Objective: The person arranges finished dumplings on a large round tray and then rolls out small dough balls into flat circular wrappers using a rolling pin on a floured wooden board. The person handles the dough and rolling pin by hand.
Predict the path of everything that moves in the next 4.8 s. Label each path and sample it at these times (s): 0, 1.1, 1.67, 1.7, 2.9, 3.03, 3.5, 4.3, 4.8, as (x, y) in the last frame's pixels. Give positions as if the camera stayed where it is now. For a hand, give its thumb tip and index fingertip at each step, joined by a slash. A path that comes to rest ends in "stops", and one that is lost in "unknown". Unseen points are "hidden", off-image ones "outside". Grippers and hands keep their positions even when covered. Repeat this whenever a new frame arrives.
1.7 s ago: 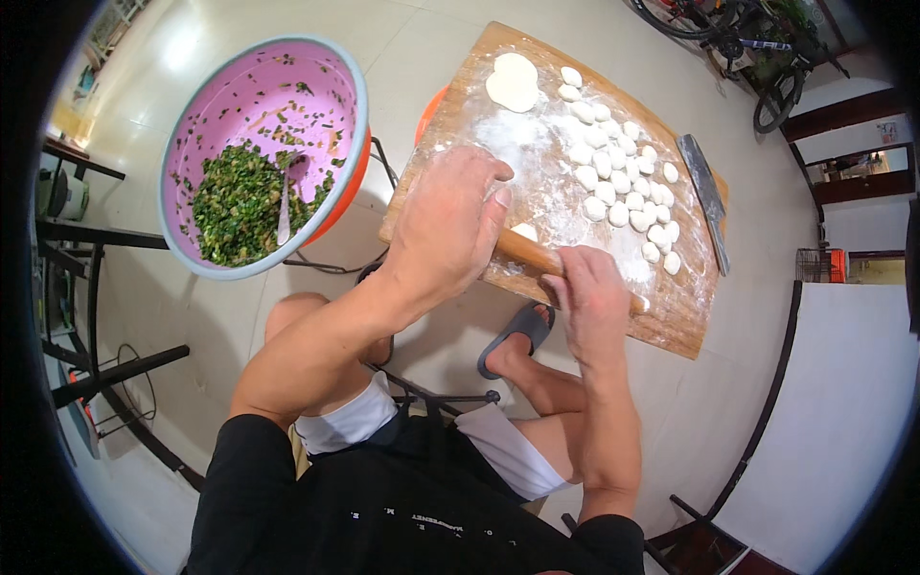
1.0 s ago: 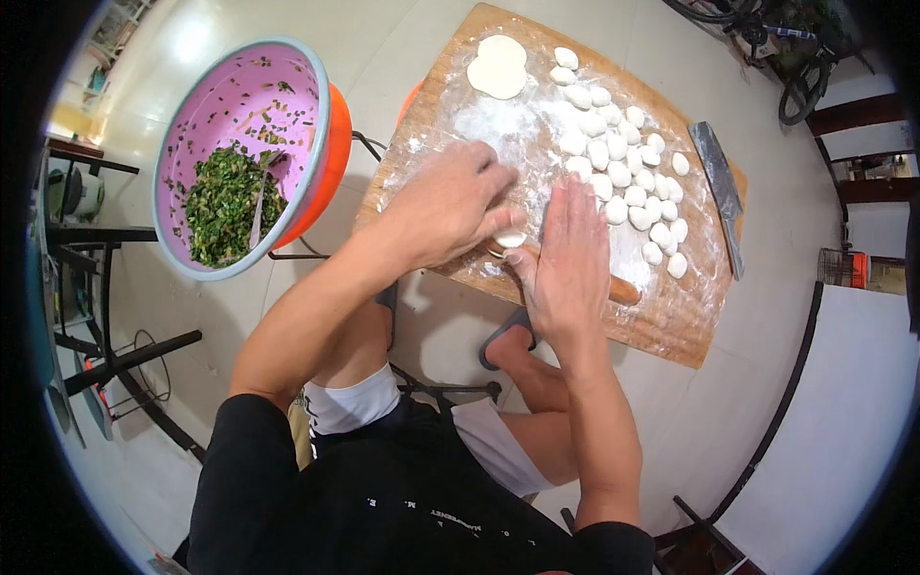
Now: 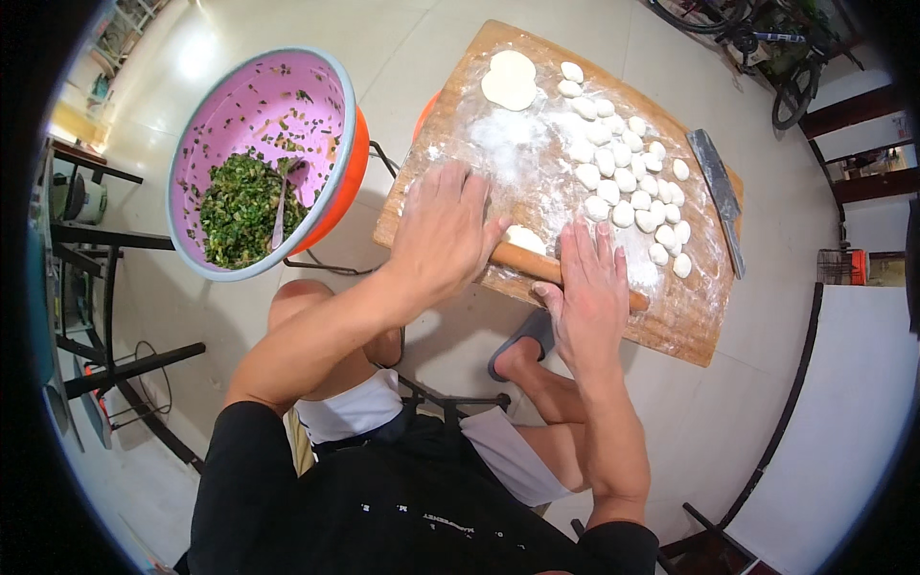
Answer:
wooden rolling pin: (549, 269) (554, 266) (553, 276) (550, 275) (534, 268) (537, 228) (539, 276) (554, 284) (554, 287)
white dough piece: (523, 244) (517, 253) (513, 240) (513, 240) (513, 240) (503, 234) (511, 234) (496, 85) (496, 85)
left hand: (505, 211)/(487, 186) (525, 234)/(518, 228) (513, 162)/(504, 160) (510, 160)/(500, 161) (473, 144)/(450, 152) (470, 130)/(454, 136) (500, 215)/(492, 190) (552, 145)/(556, 121) (533, 217)/(530, 198)
right hand: (545, 279)/(570, 229) (517, 288)/(571, 219) (567, 301)/(568, 267) (563, 300)/(565, 264) (542, 273)/(554, 225) (546, 211)/(566, 165) (539, 290)/(543, 257) (548, 297)/(550, 265) (550, 304)/(550, 272)

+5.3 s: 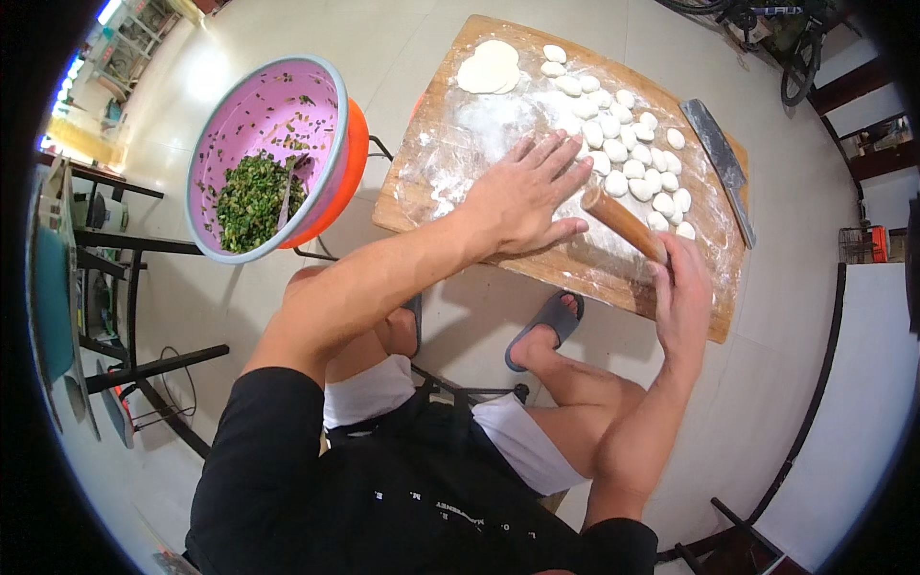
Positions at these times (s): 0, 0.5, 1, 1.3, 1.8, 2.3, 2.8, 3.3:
wooden rolling pin: (644, 240) (565, 228) (550, 200) (544, 239) (541, 250) (542, 228) (547, 260) (547, 254)
white dough piece: (586, 182) (586, 182) (516, 196) (519, 198) (506, 218) stops
left hand: (583, 228)/(585, 160) (432, 109)/(455, 97) (519, 133)/(507, 92) (517, 203)/(527, 186) (477, 163)/(461, 171) (499, 167)/(494, 136) (506, 216)/(523, 189) (498, 168)/(479, 159)
right hand: (657, 270)/(660, 239) (565, 246)/(571, 213) (527, 181)/(563, 133) (523, 251)/(541, 201) (538, 259)/(542, 217) (531, 210)/(563, 163) (554, 278)/(558, 248) (551, 272)/(551, 242)

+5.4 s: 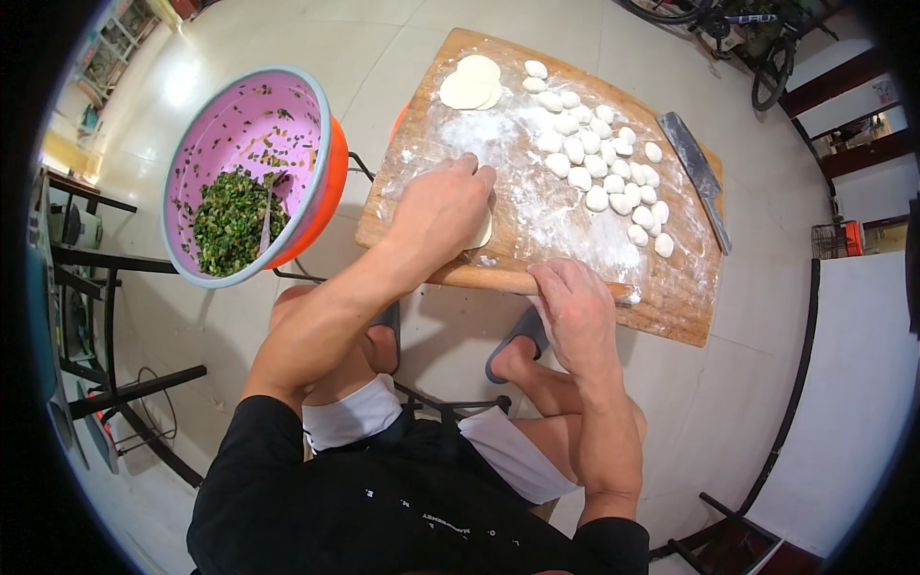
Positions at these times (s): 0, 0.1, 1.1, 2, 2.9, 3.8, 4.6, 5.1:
wooden rolling pin: (529, 283) (529, 283) (542, 280) (553, 280) (560, 279) (561, 280) (524, 253) (522, 230)
white dough piece: (473, 226) (473, 226) (458, 203) (449, 190) (442, 196) (423, 203) (495, 221) (497, 218)
left hand: (484, 197)/(477, 188) (480, 196)/(474, 187) (443, 217)/(445, 178) (438, 169)/(442, 148) (434, 178)/(428, 170) (409, 199)/(400, 182) (420, 168)/(414, 159) (474, 149)/(462, 143)
right hand: (535, 300)/(535, 271) (536, 300)/(535, 270) (550, 295)/(551, 267) (562, 298)/(563, 268) (570, 297)/(573, 269) (573, 295)/(573, 269) (533, 265)/(538, 231) (517, 226)/(538, 178)

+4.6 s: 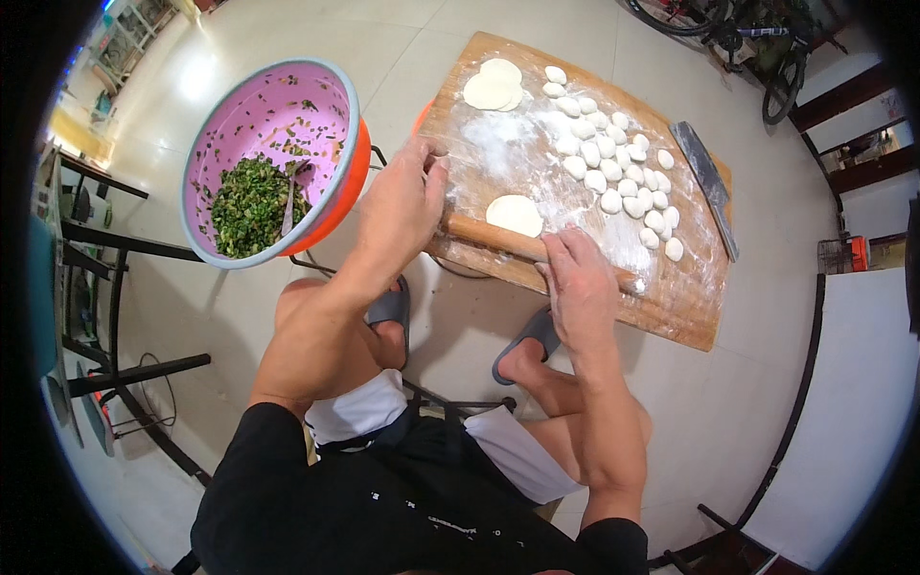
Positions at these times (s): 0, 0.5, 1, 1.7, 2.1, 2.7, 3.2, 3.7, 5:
wooden rolling pin: (540, 250) (539, 228) (551, 266) (560, 267) (624, 256) (635, 227) (549, 225) (550, 244) (540, 236)
white dough piece: (513, 218) (515, 216) (521, 220) (495, 114) stops
white dough piece: (575, 167) (575, 167) (575, 167) (572, 167) (516, 218) (514, 217) (517, 219) stops
left hand: (444, 163)/(437, 155) (496, 149)/(484, 143) (518, 210)/(511, 194) (564, 183)/(566, 169) (547, 184)/(543, 154) (533, 147)/(529, 111) (523, 169)/(518, 118) (510, 244)/(530, 192) (507, 199)/(499, 151)
right hand: (548, 263)/(554, 230) (534, 226)/(555, 180) (552, 281)/(558, 256) (556, 281)/(561, 256) (623, 275)/(632, 250) (631, 254)/(643, 229) (539, 205)/(562, 160) (525, 251)/(553, 199) (520, 228)/(557, 171)

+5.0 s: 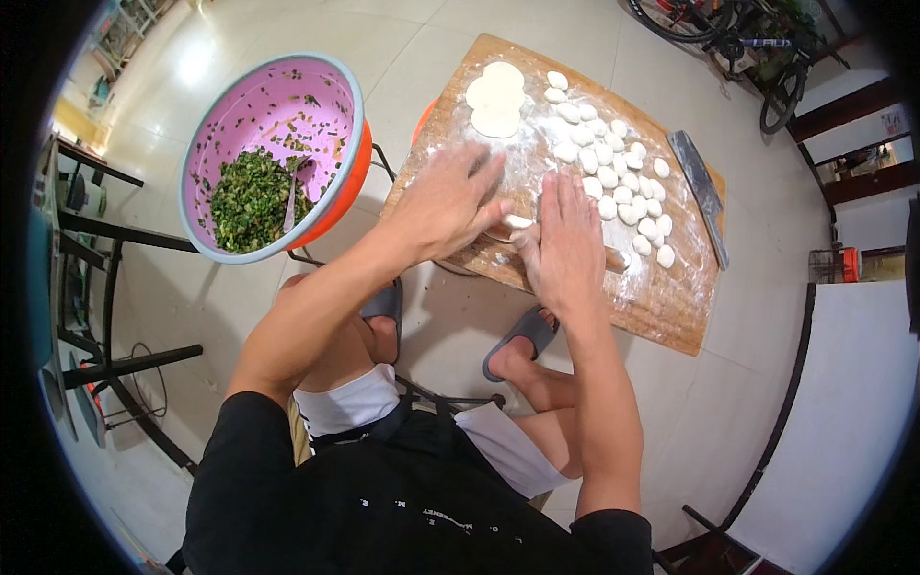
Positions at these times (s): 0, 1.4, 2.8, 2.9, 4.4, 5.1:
wooden rolling pin: (535, 239) (533, 203) (518, 243) (516, 246) (548, 275) (591, 283)
white dough piece: (516, 224) (487, 192) (486, 207) (486, 207) (480, 212) (481, 102)
left hand: (504, 201)/(497, 153) (490, 126)/(478, 103) (491, 193)/(496, 169) (489, 196)/(494, 174) (472, 193)/(465, 184) (566, 200)/(577, 189)
right hand: (515, 229)/(553, 175) (524, 170)/(551, 130) (506, 252)/(524, 207) (506, 259)/(522, 216) (536, 290)/(541, 261) (588, 295)/(592, 270)

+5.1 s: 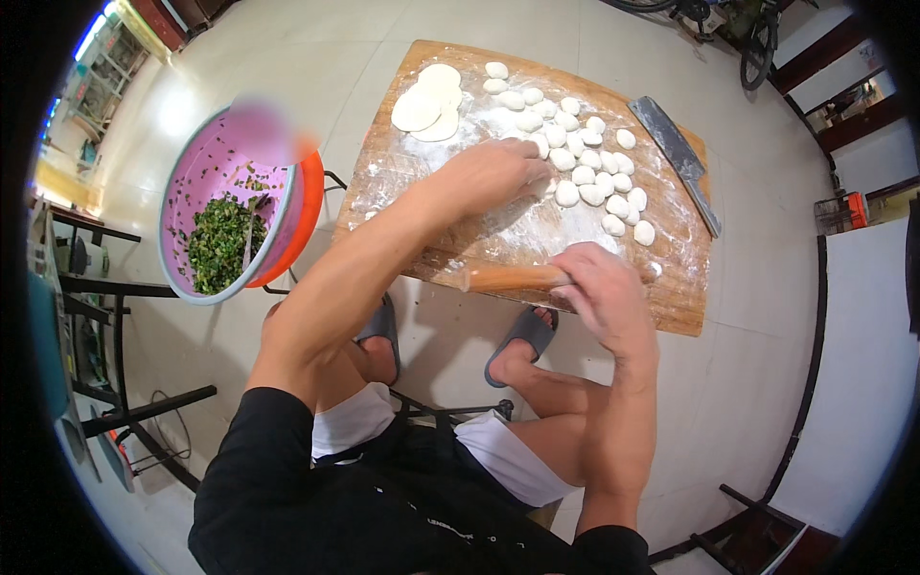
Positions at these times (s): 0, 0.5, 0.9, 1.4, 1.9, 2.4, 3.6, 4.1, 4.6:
wooden rolling pin: (561, 276) (644, 210) (621, 207) (531, 244) (527, 238) (523, 258) (518, 224) (509, 273) (513, 226)
white dough piece: (543, 175) (525, 189) (510, 200) (492, 214) (499, 201) (490, 216) (478, 226) (475, 230) (475, 217)
left hand: (527, 192)/(537, 179) (559, 218)/(556, 173) (556, 196)/(546, 147) (479, 183)/(472, 143) (498, 197)/(497, 157) (492, 205)/(494, 185) (495, 149)/(482, 136) (467, 214)/(454, 200) (478, 148)/(473, 118)
right hand: (560, 289)/(559, 262) (628, 225)/(651, 203) (608, 219)/(624, 192) (507, 248)/(512, 212) (499, 235)/(532, 177) (511, 271)/(529, 243) (506, 191)/(541, 147) (499, 292)/(503, 258) (497, 195)/(525, 146)

